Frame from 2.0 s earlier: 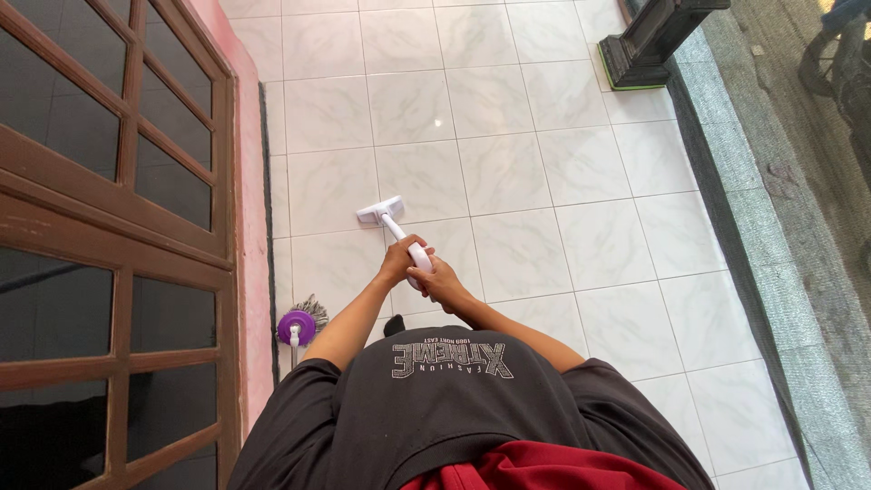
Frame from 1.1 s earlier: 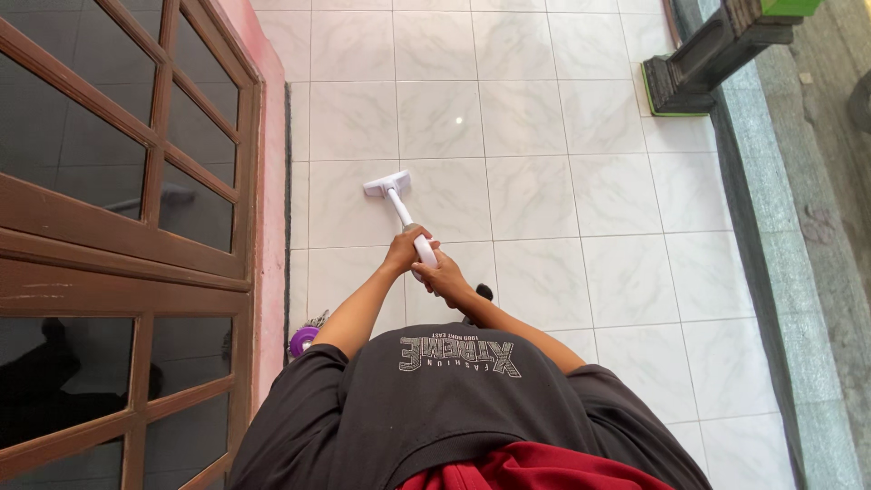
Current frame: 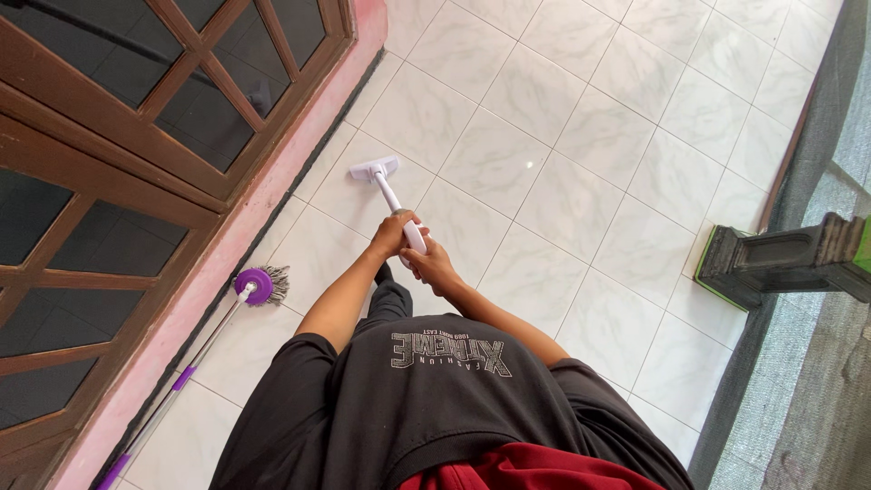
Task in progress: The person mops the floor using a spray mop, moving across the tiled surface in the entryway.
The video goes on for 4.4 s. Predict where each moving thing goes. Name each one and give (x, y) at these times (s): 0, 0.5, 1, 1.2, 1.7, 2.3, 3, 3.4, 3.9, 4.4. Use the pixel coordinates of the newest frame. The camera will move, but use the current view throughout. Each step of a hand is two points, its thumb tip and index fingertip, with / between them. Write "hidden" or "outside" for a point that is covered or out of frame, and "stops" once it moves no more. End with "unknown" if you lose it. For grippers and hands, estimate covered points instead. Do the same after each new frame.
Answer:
white spray mop: (396, 207) (382, 152) (378, 129) (380, 145) (390, 172) (389, 214) (376, 270) (374, 303) (398, 332) (455, 342)
left hand: (425, 230)/(415, 224) (409, 175)/(409, 170) (413, 155)/(405, 149) (421, 157)/(409, 157) (431, 185)/(420, 181) (426, 219)/(413, 217) (417, 270)/(402, 268) (415, 308)/(402, 303) (443, 332)/(428, 328) (496, 338)/(480, 335)
right hand: (403, 251)/(408, 251) (399, 186)/(404, 189) (396, 161)/(401, 167) (408, 166)/(412, 170) (426, 199)/(429, 202) (422, 242)/(425, 241) (411, 302)/(413, 297) (407, 348)/(411, 342) (435, 379)/(437, 369) (501, 383)/(502, 378)

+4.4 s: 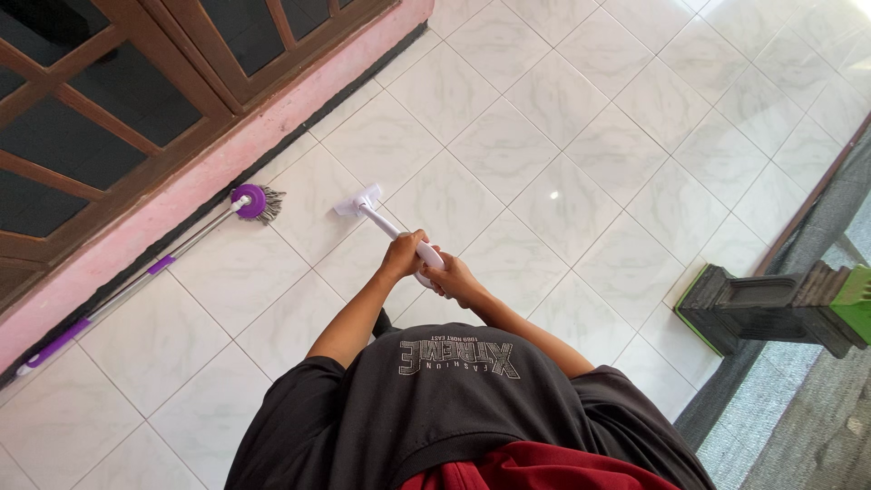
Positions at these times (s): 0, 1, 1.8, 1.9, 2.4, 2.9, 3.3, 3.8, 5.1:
white spray mop: (393, 233) (475, 293) (416, 374) (410, 397) (401, 422) (440, 433) (522, 460) (564, 472) (469, 339)
left hand: (436, 248)/(423, 245) (508, 307)/(495, 302) (452, 384)/(441, 374) (450, 400)/(436, 392) (443, 426)/(428, 418) (480, 429)/(466, 420) (560, 464)/(547, 454) (591, 475)/(580, 465) (488, 364)/(485, 353)
right hand: (422, 270)/(426, 272) (507, 340)/(508, 338) (443, 430)/(448, 426) (441, 448)/(445, 445) (432, 484)/(434, 476) (480, 489)/(478, 478) outside outside (479, 404)/(485, 404)

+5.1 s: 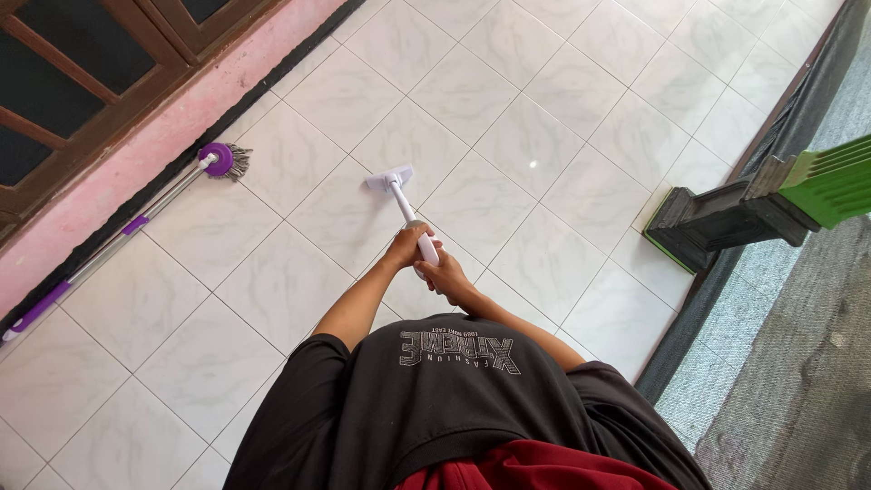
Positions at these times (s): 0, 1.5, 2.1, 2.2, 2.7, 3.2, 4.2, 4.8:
white spray mop: (408, 215) (405, 97) (358, 38) (348, 30) (333, 11) outside outside outside
left hand: (434, 246)/(431, 239) (437, 122)/(430, 117) (396, 66)/(386, 62) (386, 60)/(376, 56) (370, 44)/(364, 39) (388, 22)/(379, 17) outside outside
right hand: (417, 264)/(425, 267) (431, 117)/(434, 122) (381, 58)/(387, 65) (368, 52)/(374, 61) (351, 30)/(357, 39) (371, 6)/(376, 17) outside outside

